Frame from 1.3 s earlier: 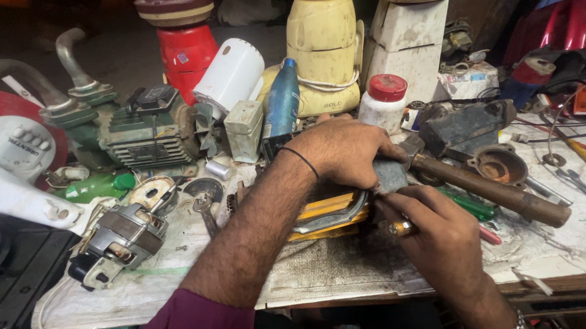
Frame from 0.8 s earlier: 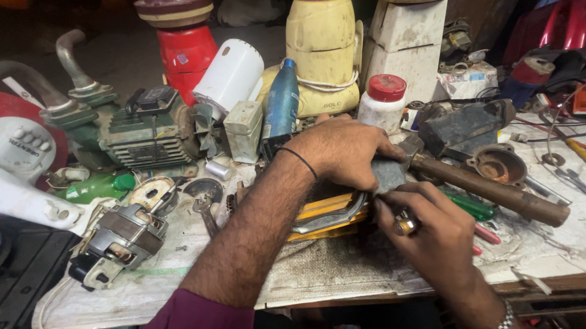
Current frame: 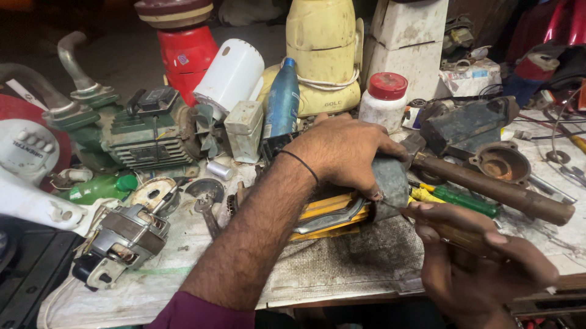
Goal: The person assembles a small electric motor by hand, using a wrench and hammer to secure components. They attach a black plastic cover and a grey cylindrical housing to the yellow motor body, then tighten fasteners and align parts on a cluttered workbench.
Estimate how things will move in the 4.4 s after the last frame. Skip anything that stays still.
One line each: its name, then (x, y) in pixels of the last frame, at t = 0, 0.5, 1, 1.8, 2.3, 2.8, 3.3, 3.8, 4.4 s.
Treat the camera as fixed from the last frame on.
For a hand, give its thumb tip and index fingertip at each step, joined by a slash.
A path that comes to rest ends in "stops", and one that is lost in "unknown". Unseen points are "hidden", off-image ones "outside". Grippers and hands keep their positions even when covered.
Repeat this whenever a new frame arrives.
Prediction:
amber-handled screwdriver: (446, 232) (438, 226) (428, 224) (431, 227) (430, 223) (431, 215) (426, 226) (428, 226) (454, 179)
left hand: (369, 204)/(404, 159) (368, 205)/(401, 158) (370, 201)/(404, 157) (368, 199)/(402, 156) (368, 200)/(403, 157) (368, 200)/(402, 155) (368, 198)/(405, 160) (362, 186)/(405, 156) (193, 193)/(181, 182)
right hand: (428, 227)/(477, 221) (418, 222)/(473, 221) (430, 237)/(475, 226) (422, 239)/(451, 226) (431, 230)/(456, 217) (427, 220)/(461, 203) (424, 224)/(446, 221) (419, 225)/(454, 215) (448, 203)/(472, 185)

